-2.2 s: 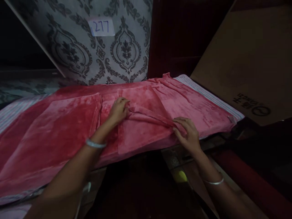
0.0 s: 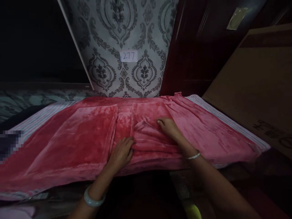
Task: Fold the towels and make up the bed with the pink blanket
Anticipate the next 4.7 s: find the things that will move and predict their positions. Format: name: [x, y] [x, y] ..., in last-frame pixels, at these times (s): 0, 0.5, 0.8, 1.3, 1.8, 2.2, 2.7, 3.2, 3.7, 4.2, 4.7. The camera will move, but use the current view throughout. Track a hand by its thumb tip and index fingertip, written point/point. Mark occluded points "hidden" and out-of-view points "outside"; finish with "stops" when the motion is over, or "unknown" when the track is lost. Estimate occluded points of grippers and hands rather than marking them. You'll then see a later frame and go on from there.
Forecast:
left hand: [130, 148]/[136, 143] [130, 149]/[136, 143] [131, 149]/[135, 143] [130, 148]/[135, 140] [132, 145]/[137, 139] [129, 152]/[135, 147] [127, 157]/[134, 149] [132, 115]/[131, 115] [132, 109]/[130, 104] unknown
right hand: [158, 122]/[156, 124] [148, 122]/[151, 123] [144, 135]/[141, 136] [140, 147]/[138, 142] [179, 148]/[171, 137] [180, 154]/[173, 144] [151, 154]/[145, 140] [140, 157]/[135, 145] [138, 152]/[132, 144] [138, 156]/[131, 145] [127, 155]/[126, 143]

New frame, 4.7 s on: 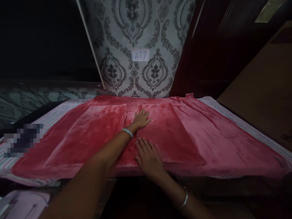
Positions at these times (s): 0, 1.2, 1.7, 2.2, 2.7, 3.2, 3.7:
left hand: [151, 119]/[149, 113] [116, 166]/[118, 148] [112, 158]/[118, 151] [118, 160]/[121, 149] [114, 152]/[113, 138] [86, 142]/[87, 134] [66, 145]/[67, 143]
right hand: [135, 155]/[134, 143] [128, 124]/[128, 115] [121, 118]/[121, 111] [124, 113]/[124, 109] [118, 116]/[124, 109] [106, 140]/[112, 125] [108, 139]/[111, 125]

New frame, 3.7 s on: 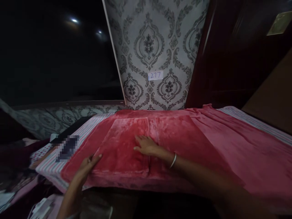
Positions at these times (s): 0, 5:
pink plush towel: [152, 145] [165, 145]
left hand: [103, 153]/[101, 151] [138, 133]/[135, 129]
right hand: [134, 149]/[135, 136] [205, 142]/[201, 137]

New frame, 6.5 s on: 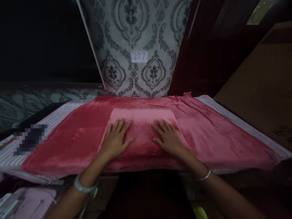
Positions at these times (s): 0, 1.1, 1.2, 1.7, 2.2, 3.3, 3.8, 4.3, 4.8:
left hand: [131, 138]/[129, 124] [134, 115]/[133, 107] [135, 110]/[132, 104] [130, 111]/[128, 113] [131, 111]/[129, 111] [146, 158]/[146, 146] [125, 152]/[126, 140] [123, 152]/[125, 138] [123, 150]/[124, 137]
right hand: [154, 138]/[153, 125] [150, 112]/[149, 107] [149, 108]/[150, 106] [151, 112]/[152, 114] [152, 111]/[153, 113] [136, 116]/[135, 112] [120, 132]/[112, 126] [114, 116]/[114, 113] [122, 121]/[120, 113]

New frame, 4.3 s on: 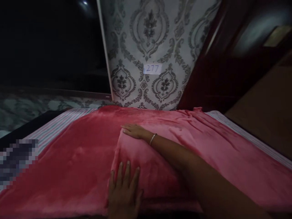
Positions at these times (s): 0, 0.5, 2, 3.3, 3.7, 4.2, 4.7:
left hand: [135, 185]/[139, 167] [135, 181]/[139, 165] [187, 130]/[184, 123] [164, 131]/[162, 126] [165, 139]/[165, 133] [146, 135]/[146, 128] [144, 131]/[142, 124]
right hand: [123, 132]/[121, 127] [134, 141]/[131, 129] [179, 182]/[175, 161] [160, 190]/[151, 175] [154, 188]/[145, 174] [136, 191]/[126, 174] [138, 190]/[129, 172]

